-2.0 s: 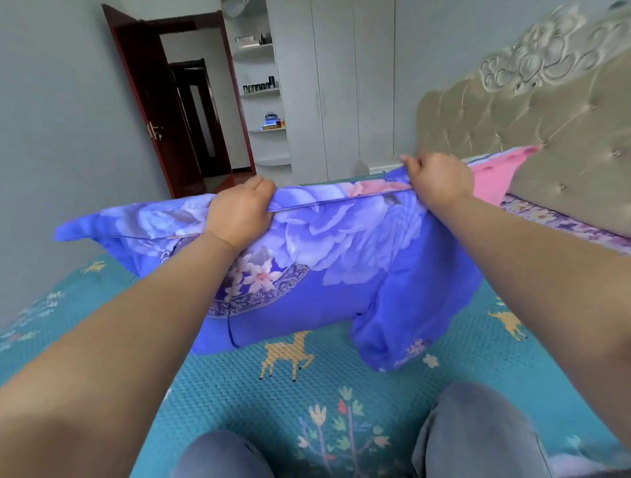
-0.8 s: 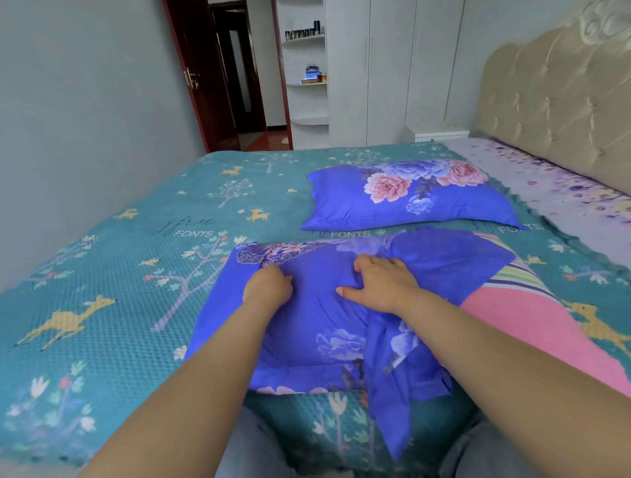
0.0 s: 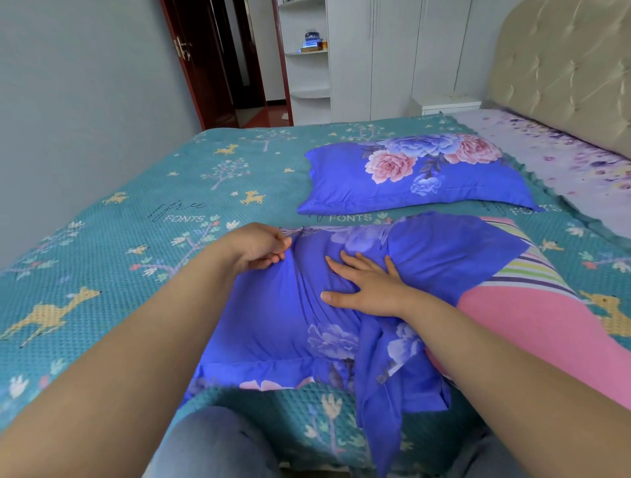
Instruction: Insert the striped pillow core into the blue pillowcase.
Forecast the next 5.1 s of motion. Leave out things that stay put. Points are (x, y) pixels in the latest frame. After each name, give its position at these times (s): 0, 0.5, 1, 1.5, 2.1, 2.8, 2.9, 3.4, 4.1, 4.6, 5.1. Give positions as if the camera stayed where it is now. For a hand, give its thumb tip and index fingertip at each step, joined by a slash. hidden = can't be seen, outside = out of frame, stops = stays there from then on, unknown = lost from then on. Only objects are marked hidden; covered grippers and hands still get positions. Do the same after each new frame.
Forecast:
blue floral pillowcase: (330, 310) (333, 316) (327, 310) (325, 303) (316, 302) (327, 295) (329, 293) (328, 291) (344, 288) (346, 291) (340, 303)
pink striped pillow core: (527, 315) (519, 323) (510, 325) (477, 337) (449, 346) (451, 347) (451, 346) (446, 348) (473, 336) (504, 330) (547, 315)
left hand: (291, 241)/(288, 249) (345, 273)/(344, 282) (225, 294)/(208, 319) (187, 334)/(169, 349) (185, 334)/(177, 353) (216, 317)/(206, 329) (217, 323)/(207, 330) (203, 330)/(200, 343) (217, 278)/(215, 281) (253, 277)/(252, 273) (280, 266)/(280, 246)
right hand: (321, 296)/(325, 258) (322, 291)/(325, 271) (315, 278)/(324, 289) (211, 340)/(207, 305) (197, 379)/(210, 355) (216, 360)/(231, 348) (218, 357)/(221, 338) (203, 359)/(229, 350) (252, 314)/(263, 281) (270, 304)/(274, 279) (420, 235)/(496, 220)

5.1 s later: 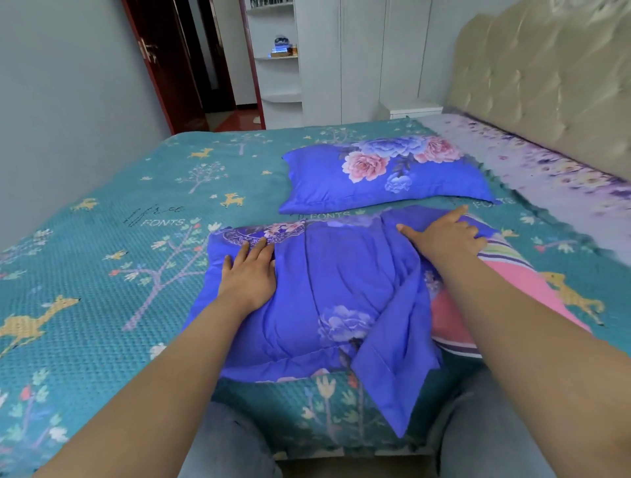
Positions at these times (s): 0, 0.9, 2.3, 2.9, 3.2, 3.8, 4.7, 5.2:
blue floral pillowcase: (330, 291) (354, 285) (398, 288) (400, 286) (374, 263) (230, 114) (337, 187) (325, 187)
pink striped pillow core: (508, 286) (529, 333) hidden hidden hidden (362, 245) (358, 276) (416, 245)
left hand: (272, 259)/(270, 241) (291, 254)/(280, 237) (326, 250)/(315, 236) (359, 354)/(390, 299) (339, 284)/(345, 279) (294, 43)/(306, 36) (282, 270)/(303, 287) (306, 282)/(314, 280)
right hand: (399, 225)/(463, 209) (455, 220)/(490, 224) (573, 271)/(599, 253) (474, 312)/(494, 255) (481, 325)/(486, 265) (427, 155)/(409, 153) (410, 204)/(409, 201) (374, 281)/(349, 235)

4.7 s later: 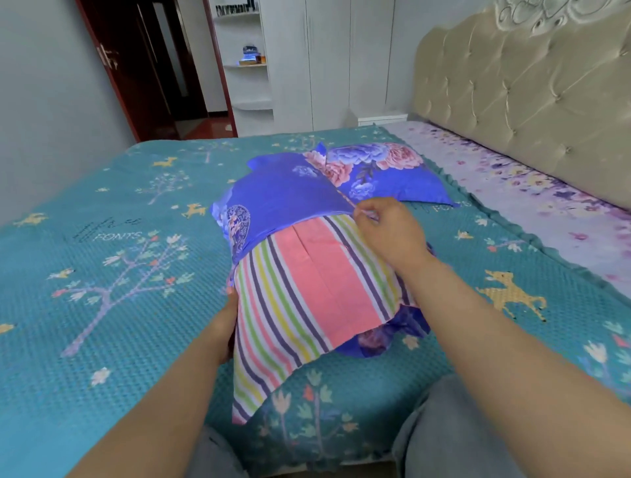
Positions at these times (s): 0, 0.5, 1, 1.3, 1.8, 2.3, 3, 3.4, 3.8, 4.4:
blue floral pillowcase: (286, 197) (273, 197) (266, 197) (268, 202) (260, 220) (265, 220) (244, 238) (247, 224) (252, 223) (265, 231)
pink striped pillow core: (311, 286) (363, 253) (361, 245) (351, 254) (338, 279) (334, 296) (339, 288) (340, 298) (345, 306) (333, 309)
left hand: (234, 283)/(259, 299) (259, 294)/(267, 291) (259, 299)/(264, 298) (247, 283)/(263, 281) (237, 337)/(239, 343) (247, 273)/(247, 264) (254, 296)/(241, 308) (281, 248)/(281, 238) (315, 234)/(321, 236) (268, 292)/(214, 286)
right hand: (355, 212)/(356, 209) (324, 290)/(298, 245) (343, 275)/(319, 228) (304, 292)/(282, 245) (282, 340)/(274, 286) (260, 335)/(259, 284) (251, 313)/(251, 270) (294, 296)/(295, 273) (310, 301)/(317, 265) (361, 254)/(399, 249)

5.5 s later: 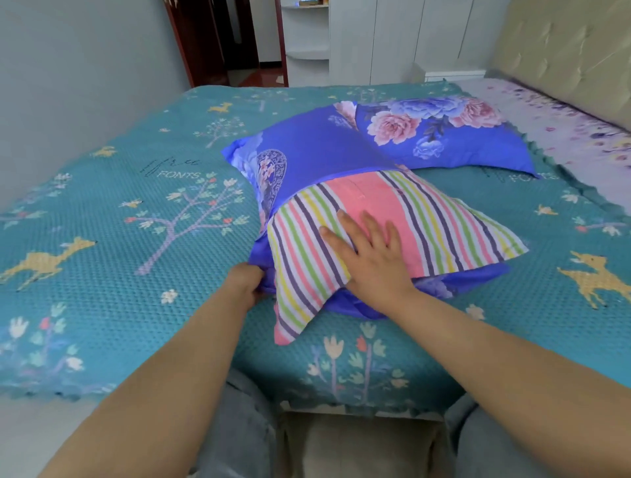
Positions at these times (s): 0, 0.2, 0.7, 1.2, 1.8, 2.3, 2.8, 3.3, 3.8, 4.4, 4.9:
blue floral pillowcase: (311, 158) (305, 150) (299, 153) (311, 158) (315, 153) (319, 150) (335, 157) (326, 156) (318, 160) (322, 172) (322, 172)
pink striped pillow core: (370, 227) (372, 209) (363, 218) (361, 238) (362, 231) (365, 214) (355, 219) (373, 235) (376, 244) (396, 242) (394, 235)
left hand: (260, 282)/(271, 272) (275, 265)/(283, 276) (284, 307)/(284, 321) (274, 360)/(258, 340) (419, 294)/(447, 233) (401, 250)/(424, 187) (408, 261)/(413, 213) (337, 237)/(347, 223) (285, 293)/(290, 239) (323, 226)/(319, 225) (338, 250)/(340, 225)
right hand: (352, 290)/(329, 231) (354, 239)/(341, 190) (337, 260)/(313, 198) (319, 314)/(312, 239) (479, 262)/(497, 266) (489, 245)/(476, 255) (527, 243)/(537, 249) (373, 251)/(365, 224) (320, 323)/(314, 246) (343, 247)/(350, 263) (352, 226)/(356, 250)

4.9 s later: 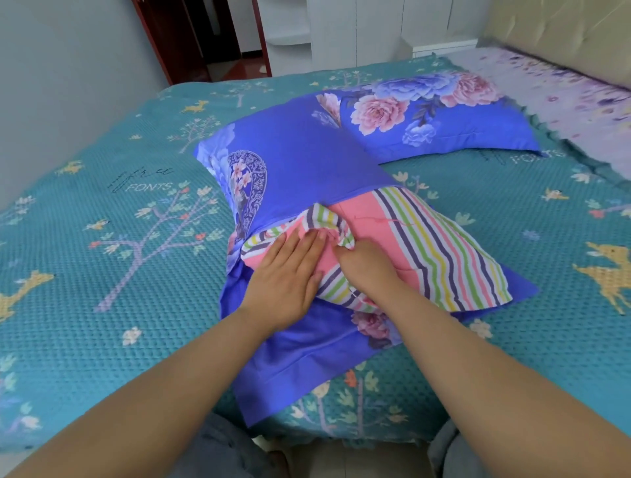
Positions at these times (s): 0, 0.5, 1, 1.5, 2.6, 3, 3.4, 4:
pink striped pillow core: (380, 246) (376, 243) (367, 240) (376, 239) (323, 230) (319, 237) (322, 240) (329, 219)
left hand: (316, 270)/(317, 239) (341, 230)/(350, 205) (366, 228)/(349, 195) (380, 233)/(353, 194) (347, 243)/(343, 226) (310, 226)/(306, 189) (322, 304)/(314, 222) (311, 242)/(314, 214)
right hand: (331, 240)/(338, 267) (340, 268)/(355, 226) (405, 232)/(423, 213) (447, 231)/(441, 252) (327, 218)/(317, 195) (311, 232)/(303, 206) (314, 226)/(305, 214) (358, 261)/(362, 263)

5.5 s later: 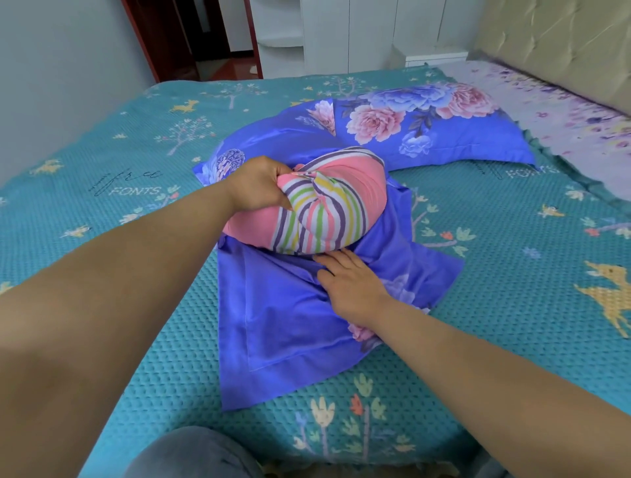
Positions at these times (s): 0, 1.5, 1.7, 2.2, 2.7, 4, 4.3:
blue floral pillowcase: (291, 281) (295, 258) (292, 216) (312, 237) (308, 237) (316, 226) (323, 225)
pink striped pillow core: (315, 202) (334, 199) (384, 214) (323, 213) (296, 233) (326, 251) (330, 250)
left hand: (295, 205)/(298, 190) (305, 199)/(328, 225) (312, 227)/(306, 236) (314, 255)/(291, 246) (288, 266)/(279, 289) (378, 289)/(365, 267) (406, 299)/(381, 271)
right hand: (336, 291)/(328, 283) (329, 237)/(306, 228) (324, 233)/(308, 216) (366, 250)/(362, 215) (336, 237)/(332, 231) (397, 270)/(381, 252) (416, 285)/(400, 266)

